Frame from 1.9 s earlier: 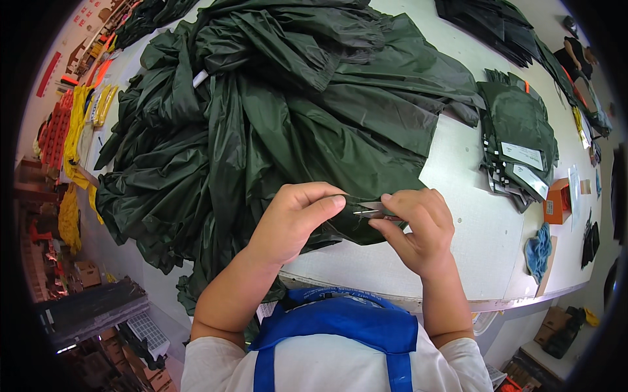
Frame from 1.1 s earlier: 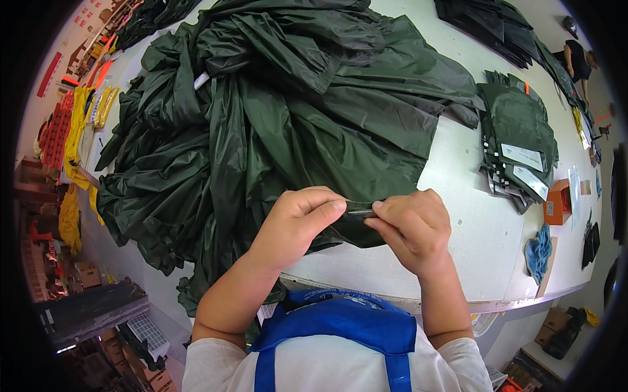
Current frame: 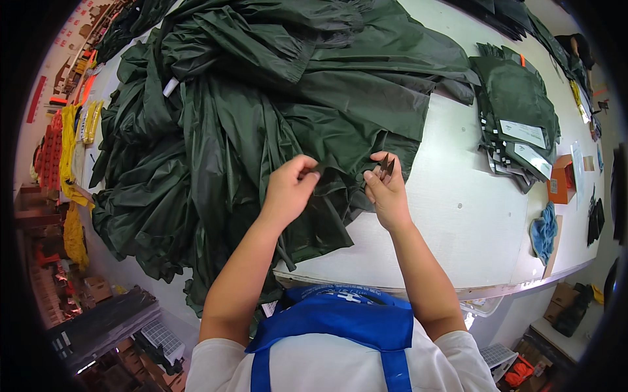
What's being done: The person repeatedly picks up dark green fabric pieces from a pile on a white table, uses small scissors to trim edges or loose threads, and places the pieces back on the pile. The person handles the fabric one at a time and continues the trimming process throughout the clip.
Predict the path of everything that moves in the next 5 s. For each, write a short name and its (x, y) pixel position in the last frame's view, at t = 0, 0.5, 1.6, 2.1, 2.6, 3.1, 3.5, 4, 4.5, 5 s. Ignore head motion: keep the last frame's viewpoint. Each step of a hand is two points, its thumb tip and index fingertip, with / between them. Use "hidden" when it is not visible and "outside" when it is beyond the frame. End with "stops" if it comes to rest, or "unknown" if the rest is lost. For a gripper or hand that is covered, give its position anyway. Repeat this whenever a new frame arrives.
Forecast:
small metal thread snips: (387, 169) (385, 169) (421, 174) (378, 208) (397, 170) (440, 170) (397, 175) (370, 191) (369, 198) (366, 195)
dark green fabric piece: (339, 157) (320, 162) (263, 209) hidden hidden hidden hidden hidden hidden hidden
dark green fabric piece: hidden hidden (372, 157) (361, 170) (353, 172) (337, 175) (263, 214) hidden hidden hidden
dark green fabric piece: hidden hidden hidden hidden hidden (371, 145) (345, 167) (340, 161) (339, 165) (280, 192)
left hand: (317, 175)/(315, 165) (275, 176)/(272, 161) (244, 233)/(256, 221) (358, 201)/(351, 168) (328, 172)/(335, 173) (287, 182)/(296, 174) (251, 255)/(263, 237) (314, 196)/(315, 192) (291, 180)/(298, 167) (327, 210)/(327, 193)
right hand: (366, 173)/(372, 158) (364, 174)/(371, 158) (405, 175)/(414, 165) (361, 217)/(358, 194) (377, 168)/(379, 146) (422, 168)/(416, 158) (387, 176)/(380, 171) (341, 198)/(342, 189) (341, 211)/(341, 207) (363, 223)/(362, 210)

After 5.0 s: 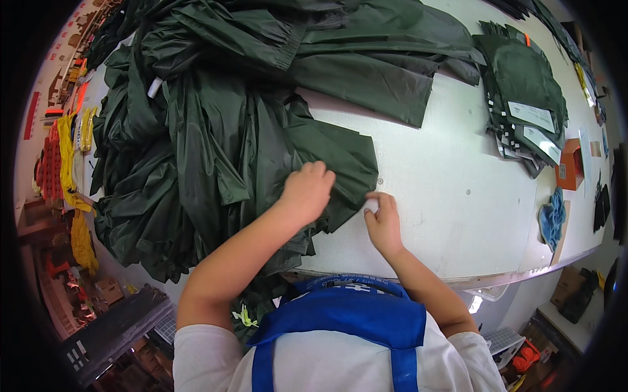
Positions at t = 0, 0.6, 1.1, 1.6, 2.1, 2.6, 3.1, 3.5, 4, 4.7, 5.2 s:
small metal thread snips: (369, 187) (366, 183) (356, 166) (346, 180) (370, 203) (324, 153) (324, 154) (355, 134) (314, 177) (318, 217) (436, 102)
dark green fabric piece: (341, 167) (312, 162) (314, 155) (307, 207) hidden hidden hidden hidden hidden hidden hidden
dark green fabric piece: hidden hidden hidden (334, 144) (328, 144) (285, 146) (277, 152) (287, 154) (289, 150) (296, 155) (306, 180)
left hand: (330, 202)/(328, 184) (293, 158)/(308, 164) (300, 164)/(291, 184) (316, 167)/(316, 151) (338, 177)/(327, 167) (286, 169)/(293, 166) (282, 180)/(287, 173) (260, 185)/(261, 170) (260, 185)/(256, 172) (267, 186)/(261, 174) (292, 216)/(303, 202)
right hand: (368, 213)/(366, 200) (344, 191)/(351, 173) (334, 174)/(341, 164) (329, 192)/(327, 194) (360, 211)/(354, 212) (309, 166)/(316, 131) (327, 159)/(316, 133) (342, 139)/(344, 144) (313, 176)/(316, 164) (322, 213)/(315, 205) (419, 99)/(423, 103)

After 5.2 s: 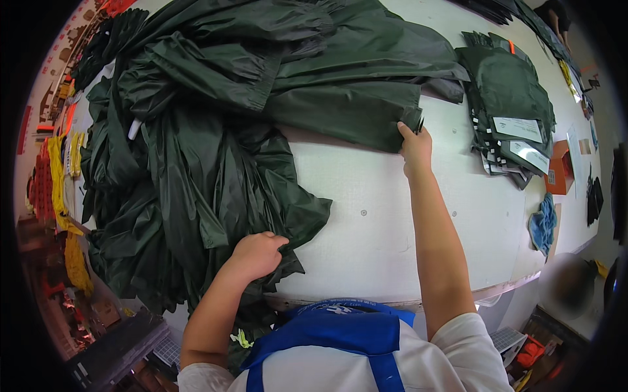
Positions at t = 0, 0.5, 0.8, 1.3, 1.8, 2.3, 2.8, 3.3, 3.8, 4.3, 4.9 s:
small metal thread snips: (419, 126) (390, 212) (413, 194) (406, 216) (441, 122) (452, 77) (455, 129) (444, 233) (470, 213) (433, 131) (414, 160)
dark green fabric piece: (358, 118) (357, 161) (357, 163) (354, 181) (299, 236) (269, 236) hidden hidden hidden hidden hidden
dark green fabric piece: (397, 71) (397, 71) (397, 71) (397, 71) (397, 71) (396, 70) (413, 197) (427, 259) (415, 291) (314, 256) (349, 276)
dark green fabric piece: hidden hidden hidden hidden (336, 144) (336, 144) (336, 144) (336, 144) (336, 144) (336, 144) (351, 163)
left hand: (278, 251)/(288, 237) (328, 201)/(335, 188) (317, 198)/(325, 195) (297, 207)/(296, 181) (334, 191)/(333, 166) (291, 228)/(282, 223) (392, 238)/(400, 172) (378, 247)/(367, 247) (330, 181)/(333, 189) (326, 265)/(320, 238) (344, 209)/(338, 171)
right hand: (401, 125)/(405, 128) (369, 217)/(360, 207) (386, 193)/(389, 194) (375, 229)/(380, 215) (338, 279)/(330, 277) (436, 66)/(433, 75) (347, 217)/(346, 192) (422, 240)/(436, 215) (450, 212)/(446, 215) (420, 129)/(414, 132) (327, 241)/(328, 234)

